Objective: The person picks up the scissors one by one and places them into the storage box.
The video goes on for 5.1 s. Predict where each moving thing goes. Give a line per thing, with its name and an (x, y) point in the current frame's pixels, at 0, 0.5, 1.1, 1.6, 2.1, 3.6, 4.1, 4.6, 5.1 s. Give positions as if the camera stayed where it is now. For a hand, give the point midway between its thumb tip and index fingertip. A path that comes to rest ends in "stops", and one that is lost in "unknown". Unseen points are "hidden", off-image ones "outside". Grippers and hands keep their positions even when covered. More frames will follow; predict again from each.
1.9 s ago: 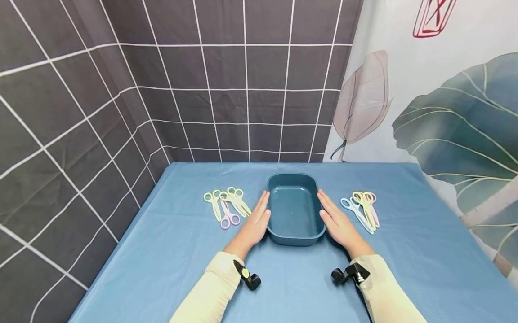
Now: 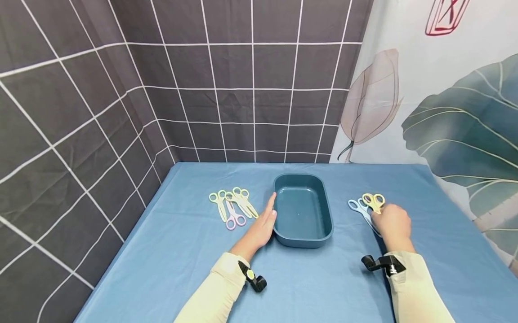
yellow scissors: (376, 205) (375, 200) (341, 186) (303, 191) (291, 199) stops
right hand: (384, 218) (381, 210) (346, 191) (306, 196) (294, 204) (298, 199) (351, 192) (379, 218) (374, 220)

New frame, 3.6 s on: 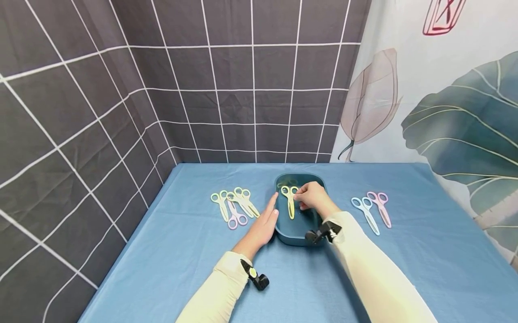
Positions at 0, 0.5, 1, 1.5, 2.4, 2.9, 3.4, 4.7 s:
light blue scissors: (366, 212) (366, 212) (366, 212) (364, 209) (358, 201) (345, 189) (308, 196) (301, 212)
right hand: (299, 198) (351, 190) (380, 216) (375, 218) (364, 208) (350, 193) (315, 201) (307, 217)

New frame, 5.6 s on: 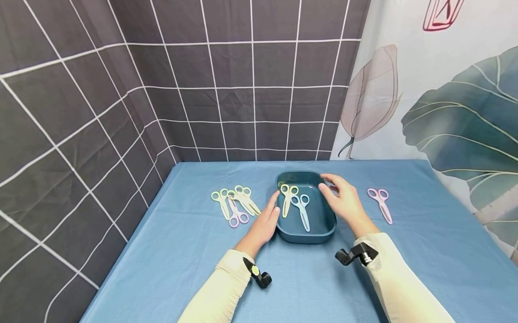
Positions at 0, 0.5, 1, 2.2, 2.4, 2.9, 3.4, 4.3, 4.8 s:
pink scissors: (381, 203) (381, 203) (379, 198) (355, 182) (336, 177) (302, 189) (292, 204) (290, 210) (290, 210)
right hand: (325, 181) (340, 189) (384, 201) (360, 194) (341, 188) (309, 200) (300, 212) stops

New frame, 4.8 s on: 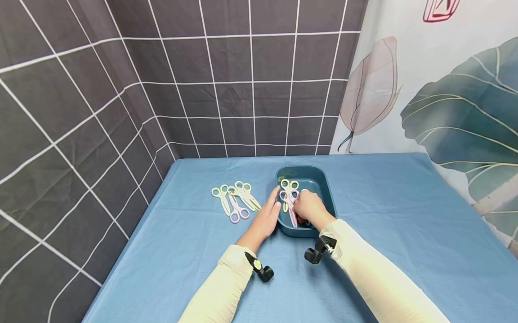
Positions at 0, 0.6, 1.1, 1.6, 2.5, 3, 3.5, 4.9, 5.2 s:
yellow scissors: (247, 194) (247, 194) (247, 194) (247, 194) (247, 194) (247, 194) (251, 196) (259, 187) (259, 180)
right hand: (300, 210) (306, 186) (332, 170) (335, 191) stops

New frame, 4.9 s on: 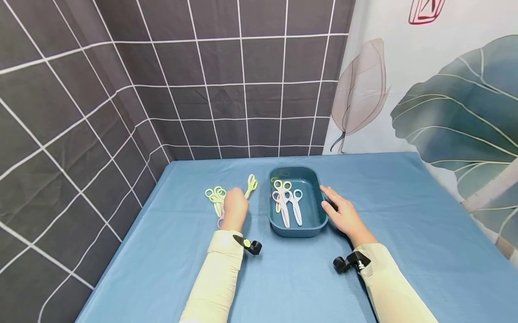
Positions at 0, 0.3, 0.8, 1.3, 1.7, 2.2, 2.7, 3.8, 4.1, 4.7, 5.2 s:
yellow scissors: (250, 188) (250, 180) (273, 170) (302, 180) (307, 187) (308, 192) stops
left hand: (246, 202) (253, 197) (279, 185) (308, 193) (313, 196) (313, 201) (312, 202) (310, 195) (306, 188) (308, 194) (309, 191)

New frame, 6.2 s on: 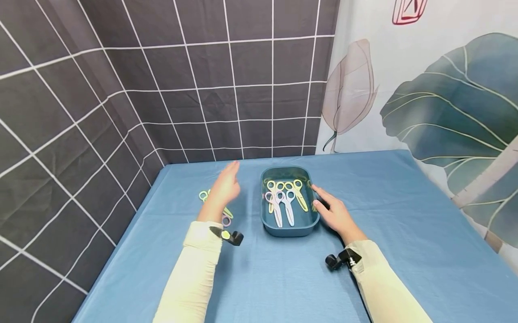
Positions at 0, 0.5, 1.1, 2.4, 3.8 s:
pink scissors: (226, 221) (226, 221) (220, 219) hidden (201, 184)
left hand: (239, 171) (218, 200) (218, 212) (203, 212) (203, 188)

